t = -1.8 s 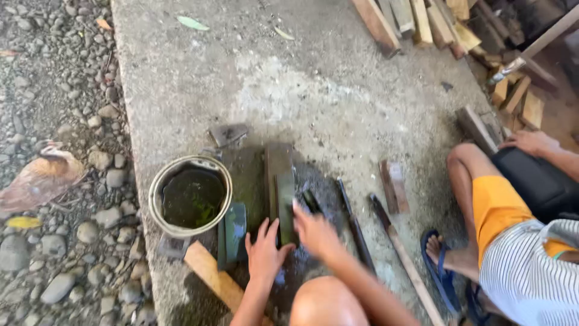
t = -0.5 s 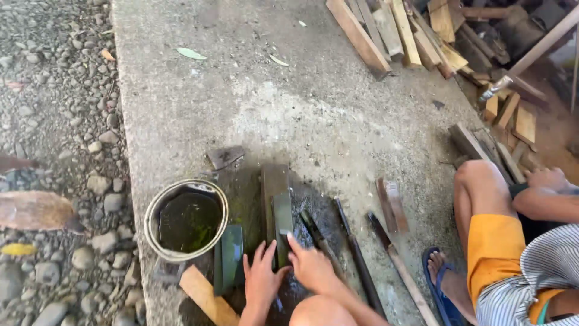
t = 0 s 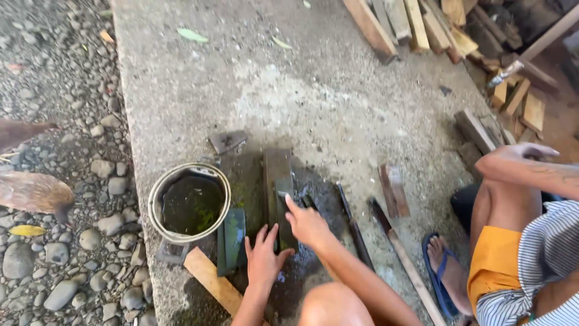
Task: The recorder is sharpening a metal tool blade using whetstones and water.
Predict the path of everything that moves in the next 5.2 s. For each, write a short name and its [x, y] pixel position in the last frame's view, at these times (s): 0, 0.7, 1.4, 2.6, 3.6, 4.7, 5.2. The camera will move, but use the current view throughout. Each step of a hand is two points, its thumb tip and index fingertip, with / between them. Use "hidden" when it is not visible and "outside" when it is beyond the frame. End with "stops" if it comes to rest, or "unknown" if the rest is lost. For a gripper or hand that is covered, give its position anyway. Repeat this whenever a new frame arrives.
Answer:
wide flat chisel with brown wooden handle: [317, 246] [317, 260] [319, 244] [318, 251] [319, 261] [315, 268] [316, 270]
left hand: [292, 251]/[274, 226] [291, 252]/[275, 225] [294, 253]/[275, 226] [272, 224]/[265, 218] [306, 227]/[301, 213] stops
right hand: [288, 215]/[288, 197] [289, 237]/[288, 215] [291, 216]/[291, 197] [289, 220]/[287, 199] [323, 231]/[301, 219] [316, 240]/[297, 228] [319, 242]/[297, 237]

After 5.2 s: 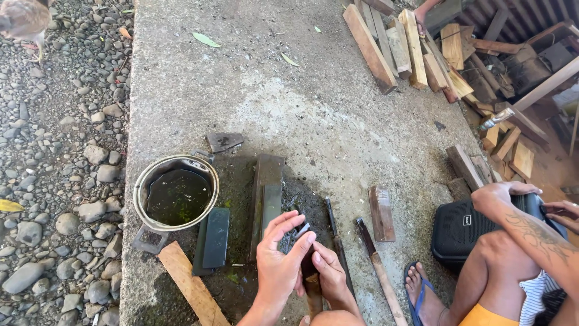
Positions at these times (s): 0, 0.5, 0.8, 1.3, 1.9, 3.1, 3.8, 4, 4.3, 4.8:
wide flat chisel with brown wooden handle: [311, 279] [304, 269] [303, 281] [303, 285] [311, 273] [309, 264] [314, 263] [317, 264] stops
left hand: [309, 236]/[303, 222] [280, 215]/[265, 214] [277, 215]/[262, 223] [279, 214]/[263, 220] [276, 214]/[275, 209] [167, 177]/[172, 179] [300, 223]/[299, 211] [308, 228]/[308, 214] [300, 224]/[297, 210] [303, 221]/[303, 211]
right hand: [316, 253]/[296, 246] [299, 254]/[301, 224] [290, 257]/[290, 228] [289, 258]/[288, 229] [287, 251]/[299, 219] [309, 236]/[302, 220] [313, 236]/[299, 221] stops

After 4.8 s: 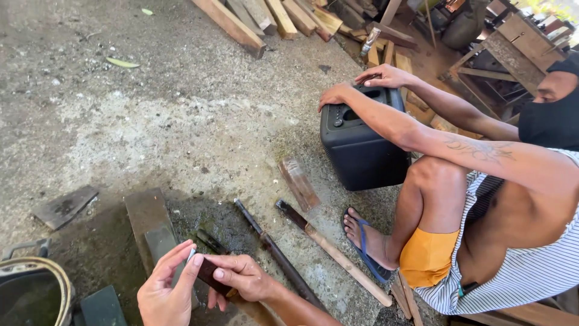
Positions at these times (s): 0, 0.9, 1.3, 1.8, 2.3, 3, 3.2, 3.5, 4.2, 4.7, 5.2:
wide flat chisel with brown wooden handle: [234, 294] [246, 266] [245, 276] [226, 276] [224, 291] [210, 301] [224, 277] [223, 279] [222, 268] [226, 289] [229, 272]
left hand: [196, 261]/[191, 250] [220, 238]/[225, 228] [216, 255]/[219, 242] [169, 258]/[161, 247] [191, 301]/[155, 273] [197, 296]/[163, 266] [199, 295]/[167, 267] [201, 295]/[170, 265] [199, 290]/[159, 261] [199, 290]/[161, 260] [203, 291]/[169, 264]
right hand: [217, 272]/[196, 260] [242, 234]/[222, 216] [246, 233]/[225, 221] [202, 254]/[192, 224] [179, 274]/[173, 254] [170, 272]/[153, 254] [181, 257]/[175, 236] [186, 258]/[179, 238] [186, 261]/[174, 240] [183, 265]/[176, 238] [185, 249]/[182, 229]

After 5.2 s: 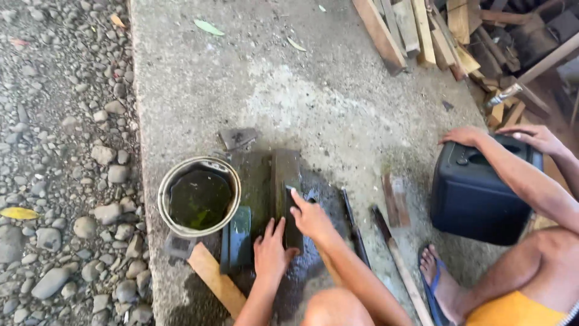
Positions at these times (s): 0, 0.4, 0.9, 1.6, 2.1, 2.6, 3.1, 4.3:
wide flat chisel with brown wooden handle: [319, 245] [317, 260] [317, 246] [321, 249] [322, 253] [326, 257] [338, 255] [349, 235]
left hand: [296, 249]/[280, 214] [293, 248]/[273, 210] [296, 251]/[274, 212] [287, 233]/[271, 209] [311, 212]/[301, 197] [321, 215]/[318, 200] [338, 218]/[335, 201] unknown
right hand: [293, 209]/[295, 191] [294, 226]/[289, 204] [294, 217]/[294, 199] [295, 219]/[295, 198] [322, 220]/[310, 200] [328, 227]/[312, 207] [344, 226]/[324, 214] [352, 233]/[339, 204]

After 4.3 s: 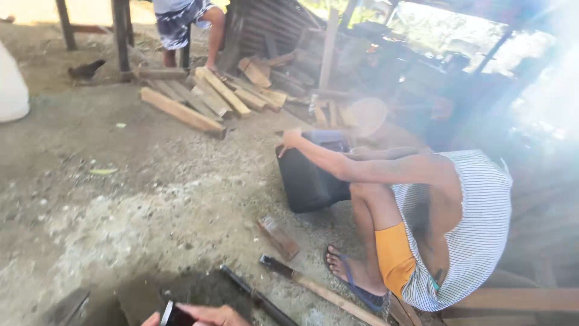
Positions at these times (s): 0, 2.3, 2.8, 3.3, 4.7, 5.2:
wide flat chisel with brown wooden handle: [199, 322] hidden outside outside outside outside

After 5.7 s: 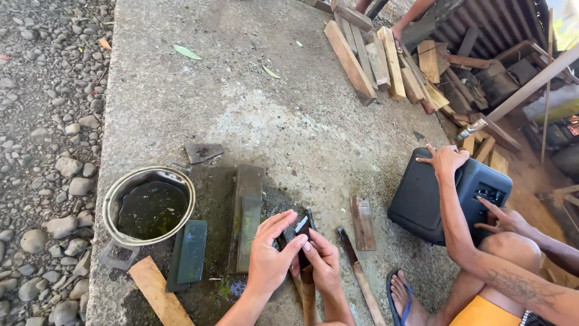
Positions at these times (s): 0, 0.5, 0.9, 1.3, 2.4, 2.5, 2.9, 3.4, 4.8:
wide flat chisel with brown wooden handle: [307, 273] [307, 273] [303, 275] [303, 279] [299, 281] [299, 281] [298, 281] [308, 280] [310, 266]
left hand: [300, 239]/[295, 218] [299, 236]/[293, 224] [300, 237]/[297, 220] [301, 235]/[298, 221] [280, 219]/[268, 227] [280, 219]/[269, 226] [281, 218]/[269, 223] [286, 233]/[290, 225] [297, 235]/[293, 216]
right hand: [305, 245]/[298, 229] [307, 244]/[301, 227] [302, 248]/[296, 231] [303, 249]/[293, 233] [278, 261]/[284, 228] [278, 261]/[283, 228] [278, 260]/[283, 227] [279, 255]/[296, 225] [306, 237]/[295, 226]

